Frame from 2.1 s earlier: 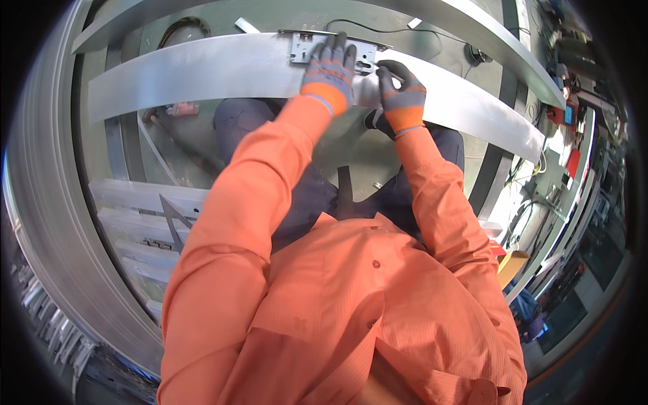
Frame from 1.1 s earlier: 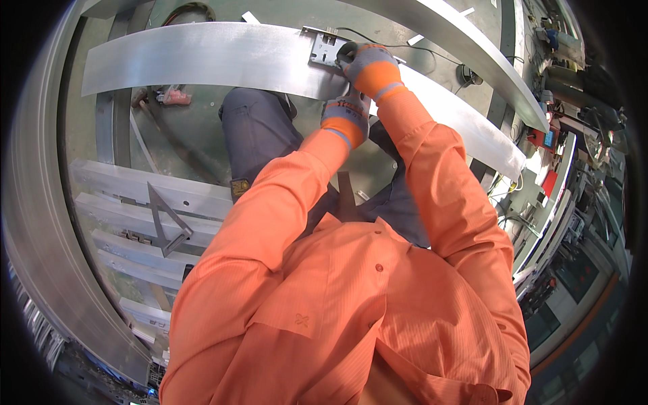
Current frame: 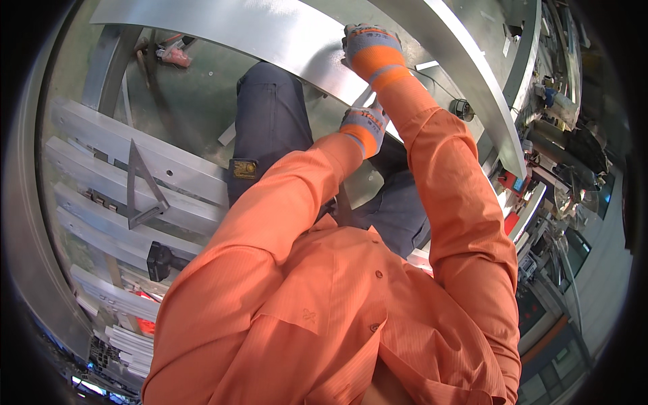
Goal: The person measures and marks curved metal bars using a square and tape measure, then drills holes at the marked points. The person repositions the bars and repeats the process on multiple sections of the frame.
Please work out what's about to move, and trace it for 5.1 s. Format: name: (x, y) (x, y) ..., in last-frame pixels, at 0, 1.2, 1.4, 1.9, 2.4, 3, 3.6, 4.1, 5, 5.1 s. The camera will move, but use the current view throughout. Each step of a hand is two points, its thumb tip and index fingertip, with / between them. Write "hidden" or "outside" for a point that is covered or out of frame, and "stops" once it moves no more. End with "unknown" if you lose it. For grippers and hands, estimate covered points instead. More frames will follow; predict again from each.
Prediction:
silver mortise lock body: hidden (369, 68) (377, 67) (429, 68) (456, 213) (450, 205) (458, 181) (455, 186) (399, 175) (399, 177)
long rectangular aluminium bar: (342, 61) (342, 61) (342, 61) (350, 77) (386, 104) (376, 106) (403, 130) (387, 110) (413, 109) (413, 109)
left hand: (370, 133)/(373, 122) (370, 137)/(386, 108) (372, 134)/(386, 99) (325, 8)/outside (299, 24)/outside (270, 88)/(285, 39) (256, 88)/(309, 36) (274, 81)/(325, 37) (340, 127)/(395, 89) (348, 148)/(406, 116)
right hand: (348, 45)/(353, 37) (355, 34)/(361, 38) (393, 42)/(396, 30) (412, 84)/(435, 69) (471, 221)/(465, 197) (468, 213)/(459, 198) (455, 178)/(457, 181) (457, 183)/(455, 179) (400, 180)/(394, 159) (399, 182)/(390, 162)

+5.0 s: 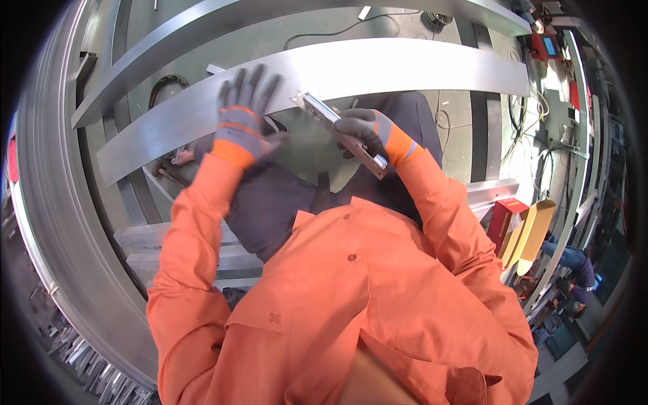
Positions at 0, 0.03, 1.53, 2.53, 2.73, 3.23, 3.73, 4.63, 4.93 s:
silver mortise lock body: (342, 133) (342, 136) (281, 99) (285, 97) (284, 97) (285, 97) (283, 98) (289, 99) (290, 98)
wooden pencil: hidden hidden (320, 85) (325, 84) (325, 84) (325, 83) (340, 83) (328, 88) (326, 88)
left hand: (271, 136)/(269, 78) (287, 147)/(292, 88) (264, 120)/(259, 86) (266, 123)/(260, 85) (265, 122)/(260, 85) (265, 123)/(259, 86) (265, 124)/(260, 79) (284, 117)/(279, 65) (285, 115)/(280, 65)
right hand: (337, 138)/(332, 122) (337, 142)/(329, 128) (328, 106)/(326, 101) (333, 109)/(329, 101) (333, 109)/(329, 101) (335, 109)/(329, 101) (332, 108)/(329, 84) (325, 93)/(325, 88) (324, 91)/(324, 87)

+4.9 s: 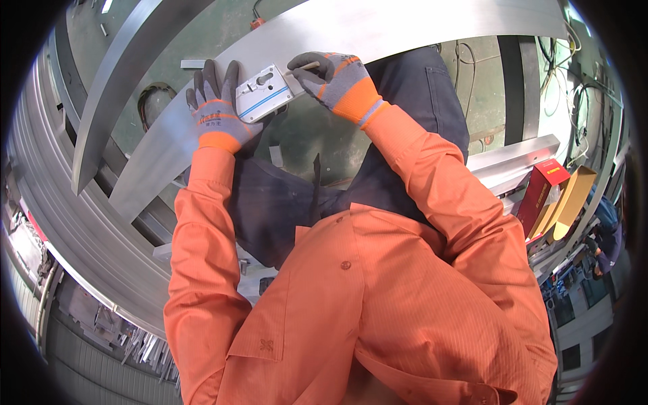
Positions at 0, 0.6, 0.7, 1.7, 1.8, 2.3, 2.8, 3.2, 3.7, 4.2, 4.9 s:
silver mortise lock body: (263, 93) (267, 92) (267, 93) (269, 89) (268, 89) (266, 92) (268, 88) (268, 88) (269, 87) (250, 94) (243, 99)
wooden pencil: (303, 68) (285, 74) (284, 75) hidden hidden hidden (292, 69) (299, 69) (294, 62) (253, 69) hidden
right hand: (300, 74)/(300, 67) (277, 83)/(274, 75) (275, 82)/(273, 74) (279, 57)/(286, 48) (281, 56)/(289, 45) (283, 77)/(285, 62) (287, 79)/(281, 66) (286, 79)/(281, 68) (289, 69)/(286, 60) (251, 80)/(249, 72) (231, 89)/(245, 75)

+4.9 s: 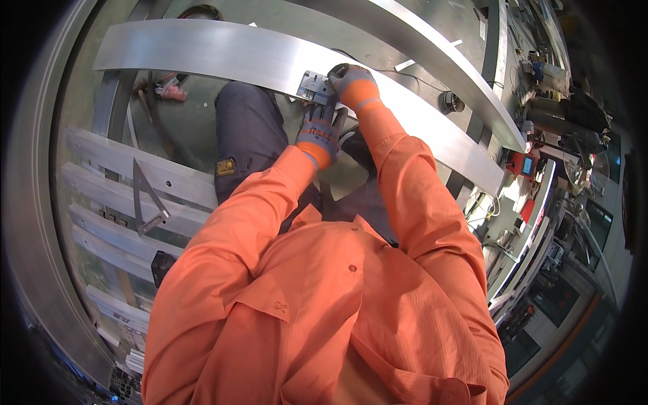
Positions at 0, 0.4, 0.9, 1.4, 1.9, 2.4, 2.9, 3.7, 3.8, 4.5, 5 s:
silver mortise lock body: (325, 90) (326, 91) (322, 93) (327, 96) (327, 95) (336, 95) (326, 92) (413, 254) (406, 257) stops
long rectangular aluminium bar: (327, 75) (327, 75) (327, 75) (327, 75) (327, 75) (327, 75) (327, 75) (327, 75) (327, 75) (351, 86) (364, 74)
left hand: (339, 145)/(346, 107) (339, 144)/(346, 111) (340, 145)/(346, 113) (340, 144)/(348, 113) (340, 143)/(348, 109) (344, 147)/(347, 111) (320, 183)/(317, 162) (306, 159)/(309, 145) (309, 161)/(311, 146) (285, 93)/(289, 91) (317, 56)/(300, 59)
right hand: (334, 79)/(341, 81) (331, 88)/(334, 81) (314, 76)/(321, 76) (308, 77)/(319, 74) (311, 74)/(319, 72) (352, 73)/(350, 59) (340, 117)/(346, 82) (399, 260)/(415, 266) (392, 261)/(410, 268) (416, 251)/(427, 247) (429, 245)/(441, 240)

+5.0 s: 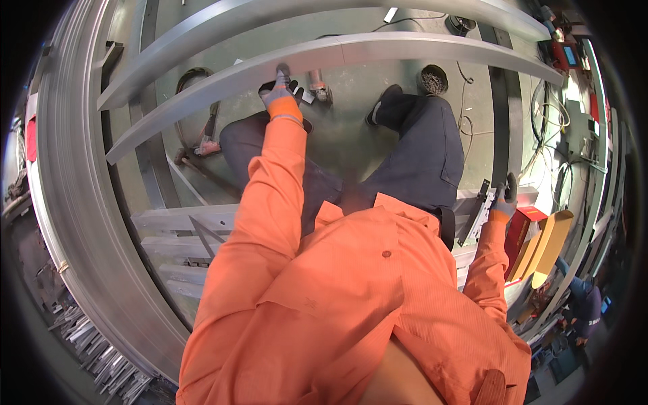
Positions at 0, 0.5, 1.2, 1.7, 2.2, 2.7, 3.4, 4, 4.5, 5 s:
long rectangular aluminium bar: (325, 53) (292, 42) (276, 44) stops
wooden pencil: hidden hidden hidden outside (286, 21) (294, 15) (296, 19) (296, 21) (290, 24) hidden
metal triangle square: (207, 237) (207, 237) (208, 232) (214, 91) (250, 83) (253, 71) (265, 67) (267, 67) (272, 68) (277, 66)
left hand: (278, 65)/(273, 75) (284, 63)/(285, 72) (225, 246)/(212, 243) (184, 88)/(183, 77) (235, 66)/(236, 42) (248, 63)/(249, 27) (255, 61)/(248, 27) (256, 61)/(249, 27) (257, 61)/(248, 29) (260, 62)/(249, 33)
right hand: (501, 186)/(511, 175) (507, 193)/(515, 184) (446, 73)/(452, 52) (364, 37)/(367, 7) (275, 30)/(274, 22) (274, 11)/(275, 8) (281, 16)/(275, 17) (278, 19)/(275, 19) (276, 24)/(274, 20) (283, 70)/(280, 61)

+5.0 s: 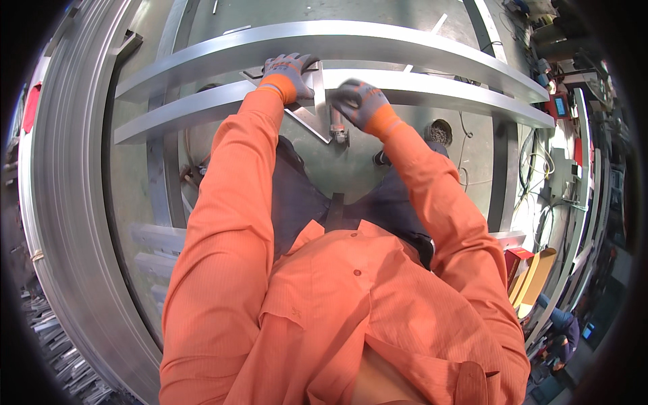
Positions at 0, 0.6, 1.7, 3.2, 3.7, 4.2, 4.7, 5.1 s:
wooden pencil: hidden hidden hidden (387, 86) (373, 68) (352, 72) stops
metal triangle square: (309, 101) (272, 92) (420, 264) hidden hidden hidden hidden hidden
red tape measure: hidden (462, 309) (444, 310) (333, 111) (331, 115) stops
left hand: (311, 96)/(303, 62) (306, 81)/(323, 60) (353, 182)/(367, 157) (323, 112)/(332, 106) (321, 116)/(327, 112) stops
right hand: (338, 110)/(334, 101) (382, 159)/(395, 138) (436, 301)/(451, 302) (362, 92)/(371, 78) (350, 61)/(340, 59) (335, 75)/(336, 73) (334, 79)/(335, 78) (331, 79)/(333, 78)

